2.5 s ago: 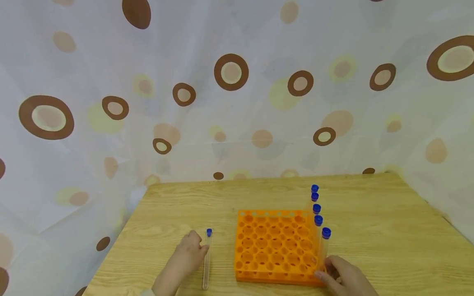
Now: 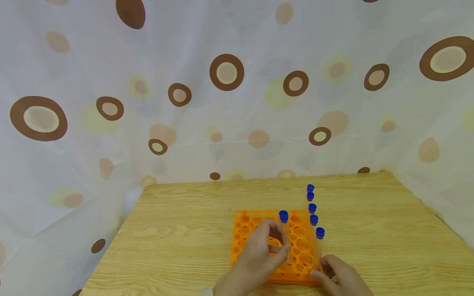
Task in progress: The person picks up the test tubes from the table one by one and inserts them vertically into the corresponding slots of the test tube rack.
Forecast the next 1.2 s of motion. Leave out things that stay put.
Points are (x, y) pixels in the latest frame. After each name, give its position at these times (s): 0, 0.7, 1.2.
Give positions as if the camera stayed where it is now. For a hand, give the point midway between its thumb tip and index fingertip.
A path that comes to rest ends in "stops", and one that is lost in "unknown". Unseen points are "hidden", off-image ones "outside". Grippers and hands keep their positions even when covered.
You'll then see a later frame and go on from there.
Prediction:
clear test tube with blue cap: (286, 240) (299, 256) (300, 258)
left hand: (291, 236) (304, 250) (303, 252)

